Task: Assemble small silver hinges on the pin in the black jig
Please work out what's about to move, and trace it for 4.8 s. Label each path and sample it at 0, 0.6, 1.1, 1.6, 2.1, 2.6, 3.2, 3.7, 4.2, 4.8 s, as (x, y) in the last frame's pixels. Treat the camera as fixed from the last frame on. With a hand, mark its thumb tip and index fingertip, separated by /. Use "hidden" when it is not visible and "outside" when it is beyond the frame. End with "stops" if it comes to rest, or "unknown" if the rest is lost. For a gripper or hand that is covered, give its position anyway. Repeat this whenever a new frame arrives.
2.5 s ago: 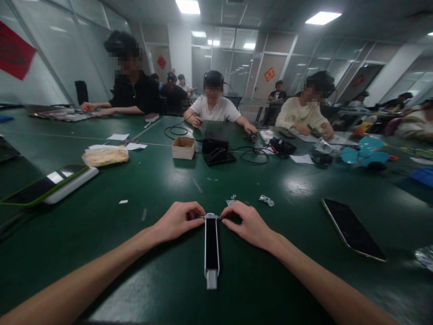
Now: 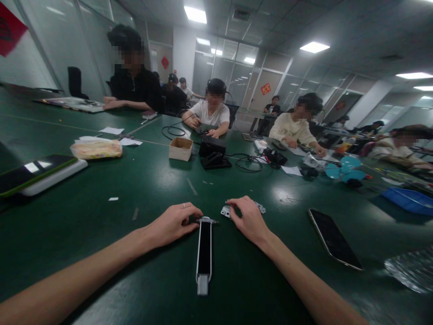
small silver hinge plate: (226, 211) (222, 220) (204, 233) (188, 215) (190, 217) (190, 217) (192, 218) (192, 219) (189, 220) (186, 222)
small silver hinge plate: (260, 208) (260, 208) (260, 208) (260, 208) (260, 208) (260, 208) (260, 208) (260, 208) (256, 204) (228, 220)
left hand: (197, 223)/(202, 218) (204, 232)/(201, 223) (197, 238)/(196, 244) (185, 211)/(179, 222) (190, 214)/(182, 224) (189, 214)/(180, 223) (192, 213)/(185, 224) (192, 216)/(183, 224) (193, 218)/(190, 220) (191, 221)/(193, 221)
right hand: (232, 207)/(226, 204) (230, 216)/(220, 214) (214, 239)/(208, 232) (219, 222)/(217, 224) (218, 225)/(215, 225) (218, 225)/(214, 225) (218, 225)/(213, 224) (218, 226)/(217, 219) (259, 206)/(260, 207) (224, 223)/(220, 218)

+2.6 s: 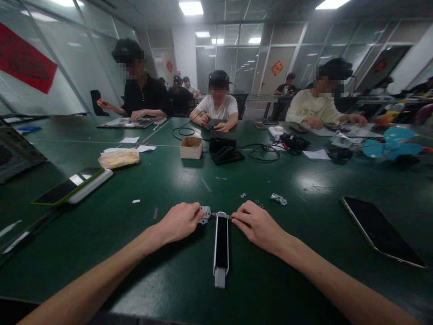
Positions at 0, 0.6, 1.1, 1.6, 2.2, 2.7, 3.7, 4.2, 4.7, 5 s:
small silver hinge plate: (279, 199) (279, 199) (279, 199) (274, 196) (243, 215) (241, 219) (234, 220) (236, 222) stops
left hand: (204, 211)/(197, 220) (206, 210)/(201, 220) (206, 212)/(200, 220) (207, 214)/(205, 216) (207, 218)/(209, 217) stops
right hand: (234, 220)/(230, 220) (234, 220)/(229, 219) (233, 222)/(232, 214) (278, 198)/(279, 198) (240, 218)/(235, 213) (231, 223)/(230, 218) (228, 227)/(227, 217) (255, 202)/(252, 200) (239, 214)/(236, 217) (236, 217)/(233, 220)

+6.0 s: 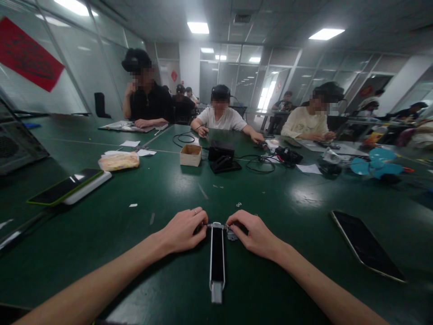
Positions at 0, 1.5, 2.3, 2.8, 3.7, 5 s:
left hand: (205, 227)/(205, 227) (204, 228)/(206, 228) (205, 226)/(205, 226) (200, 215)/(201, 217) (203, 215)/(205, 212) (205, 231)/(207, 227)
right hand: (232, 227)/(226, 227) (232, 228)/(227, 227) (253, 206)/(249, 202) (254, 213)/(254, 216) (204, 209)/(205, 213) (231, 230)/(230, 231)

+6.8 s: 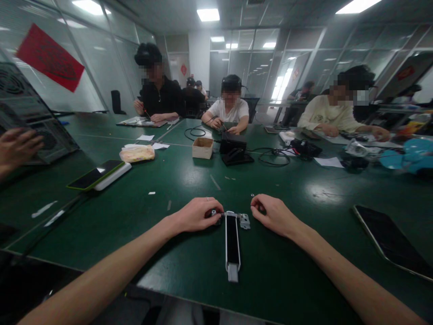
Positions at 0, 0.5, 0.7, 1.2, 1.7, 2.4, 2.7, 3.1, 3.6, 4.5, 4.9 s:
right hand: (252, 208)/(251, 209) (250, 213)/(245, 212) (249, 215)/(245, 213) (250, 212)/(246, 211) (245, 217)/(243, 216) (248, 215)/(244, 215) (248, 214)/(247, 215) (248, 220)/(245, 217) (245, 218)/(244, 217) (245, 215)/(243, 214) (245, 217)/(241, 214)

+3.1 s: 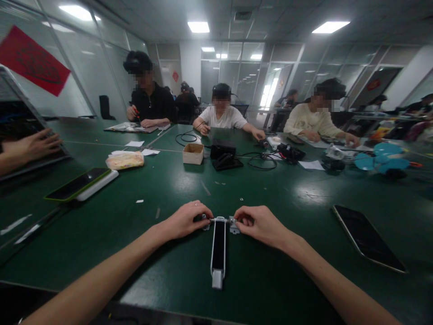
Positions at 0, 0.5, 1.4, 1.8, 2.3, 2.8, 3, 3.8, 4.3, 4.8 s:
small silver nut: (242, 199) (242, 199) (242, 199) (242, 199) (242, 199) (242, 199) (242, 199) (241, 201) (240, 206) (221, 218)
left hand: (209, 222)/(212, 220) (209, 222)/(212, 220) (208, 223)/(211, 222) (208, 223)/(211, 221) (208, 223)/(212, 221) (208, 222)/(212, 221) (208, 222)/(212, 221) (207, 221)/(210, 216) (206, 217)/(209, 214) (220, 231)/(217, 223)
right hand: (236, 225)/(234, 222) (234, 223)/(233, 222) (234, 221)/(232, 219) (234, 222)/(230, 220) (238, 220)/(233, 222) (238, 217)/(234, 220) (237, 217)/(233, 221) (244, 206)/(239, 203) (241, 208)/(239, 209) (225, 219)/(224, 222)

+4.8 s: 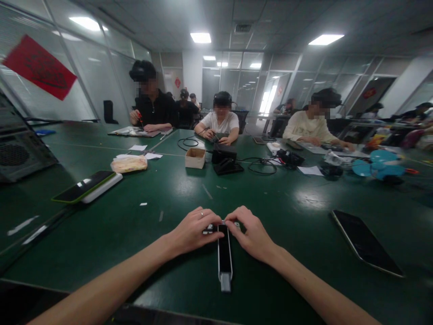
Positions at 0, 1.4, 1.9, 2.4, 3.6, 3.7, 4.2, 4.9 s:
left hand: (223, 233)/(220, 225) (209, 226)/(211, 224) (210, 227)/(211, 223) (211, 225)/(212, 223) stops
right hand: (228, 222)/(226, 225) (236, 218)/(240, 226) stops

